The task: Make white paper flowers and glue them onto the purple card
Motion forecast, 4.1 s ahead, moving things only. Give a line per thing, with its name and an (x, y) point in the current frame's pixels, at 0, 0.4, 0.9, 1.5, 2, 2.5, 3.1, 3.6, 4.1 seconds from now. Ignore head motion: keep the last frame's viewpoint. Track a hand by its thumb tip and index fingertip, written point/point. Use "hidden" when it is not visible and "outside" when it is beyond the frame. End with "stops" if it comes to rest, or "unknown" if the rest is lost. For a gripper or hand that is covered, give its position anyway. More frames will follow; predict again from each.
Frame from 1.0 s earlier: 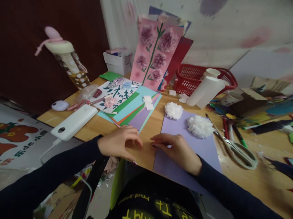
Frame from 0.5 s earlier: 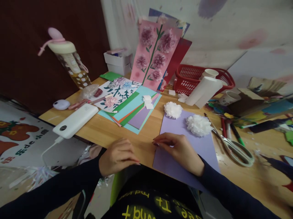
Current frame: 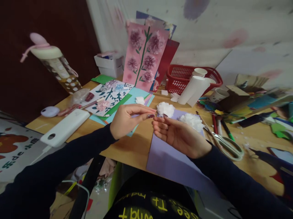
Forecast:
left hand: (153, 115)/(156, 115) (166, 113)/(169, 115) (168, 113)/(180, 120) (183, 114)/(204, 121) (206, 117)/(233, 143) (206, 111)/(232, 132) (216, 120)/(221, 131) (222, 144)/(228, 146) (241, 154)/(259, 155)
right hand: (160, 120)/(155, 120) (174, 112)/(175, 109) (186, 112)/(183, 109) (199, 136)/(200, 124) (221, 141)/(220, 141) (221, 145)/(217, 141) (228, 162)/(229, 164) (239, 163)/(237, 165) (265, 164)/(262, 156)

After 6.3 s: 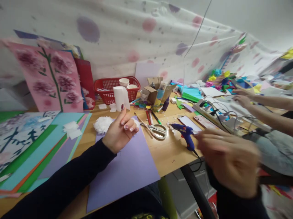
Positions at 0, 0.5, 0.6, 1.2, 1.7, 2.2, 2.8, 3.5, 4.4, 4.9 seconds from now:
left hand: (125, 106)/(122, 124) (117, 103)/(116, 116) (124, 109)/(126, 120) (125, 121)/(125, 135) (126, 129)/(125, 142) (109, 123)/(103, 129) (98, 108)/(114, 122) (88, 111)/(94, 115) (82, 120)/(83, 126) (26, 110)/(29, 115)

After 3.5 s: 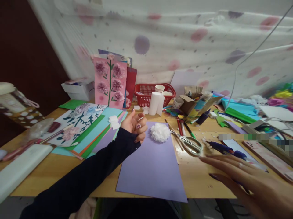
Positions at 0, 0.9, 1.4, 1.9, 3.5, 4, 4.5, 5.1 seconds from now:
white tissue roll: (156, 103) (156, 103) (156, 103) (156, 103) (164, 122) (189, 114) (168, 121) (164, 125)
ragged white tissue sheet: hidden hidden hidden hidden (145, 109) (125, 93) (139, 120) (147, 108)
left hand: (135, 110)/(143, 115) (129, 116)/(131, 121) (99, 102)/(100, 106) unknown

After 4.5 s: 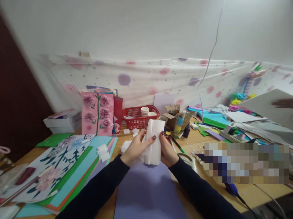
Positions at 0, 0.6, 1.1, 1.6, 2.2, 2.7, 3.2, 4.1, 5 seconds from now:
white tissue roll: (154, 142) (152, 147) (157, 142) (153, 149) (149, 124) (141, 127) stops
smooth white tissue sheet: hidden hidden hidden (140, 152) (87, 138) (97, 135) (139, 172) (144, 200) (150, 204)
crinkled white tissue sheet: hidden (141, 153) (133, 164) (138, 168) (132, 172) (127, 176) (122, 179) (108, 162) (108, 155)
ragged white tissue sheet: (127, 148) (131, 136) hidden hidden hidden hidden hidden (106, 162) (106, 162)
left hand: (155, 135)/(152, 132) (132, 121)/(131, 137) (153, 135)/(145, 131) (135, 120)/(135, 132) (73, 98)/(72, 126) (91, 100)/(94, 121) (136, 150)/(135, 157) (140, 205)/(140, 178) (105, 143)/(108, 139)
right hand: (159, 130)/(150, 131) (146, 142)/(145, 142) (160, 130)/(151, 130) (148, 138)/(143, 140) (145, 125)/(148, 119) (139, 130)/(144, 122) (144, 161)/(144, 161) (149, 210)/(145, 177) (150, 158)/(146, 152)

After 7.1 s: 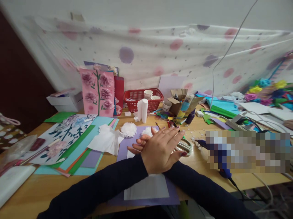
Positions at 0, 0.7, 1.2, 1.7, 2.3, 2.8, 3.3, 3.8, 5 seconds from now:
crinkled white tissue sheet: hidden hidden hidden (147, 152) (140, 163) (143, 164) (144, 165) (142, 161) (146, 142)
left hand: (186, 155)/(184, 133) (185, 153)/(187, 130) (148, 143)/(152, 134) (149, 149)/(149, 147) (141, 152)/(139, 155) (140, 165)/(146, 167) (144, 181)/(144, 162) (142, 170)/(142, 156) (141, 127)/(138, 125)

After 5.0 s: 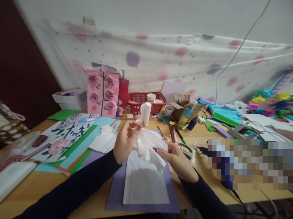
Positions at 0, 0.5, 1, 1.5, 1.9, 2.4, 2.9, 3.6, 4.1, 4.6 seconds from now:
crinkled white tissue sheet: (149, 146) (149, 141) (149, 150) (148, 165) (152, 166) (145, 166) (146, 160) (145, 166) (143, 171) (145, 170)
left hand: (144, 130)/(141, 128) (143, 141)/(142, 144) (142, 142)/(142, 144) (138, 144)/(143, 145) (140, 155)/(148, 154) (145, 155)/(146, 142) (142, 148)/(141, 143) (149, 152)/(149, 143) (149, 145)/(150, 147) (149, 155)/(145, 152)
right hand: (153, 148)/(153, 148) (156, 140)/(151, 138) (156, 146)/(152, 145) (155, 150)/(148, 148) (158, 148)/(149, 147) (155, 153)/(149, 147) (160, 150)/(158, 146) (158, 157)/(150, 147) (152, 162)/(147, 151) (171, 189)/(158, 161)

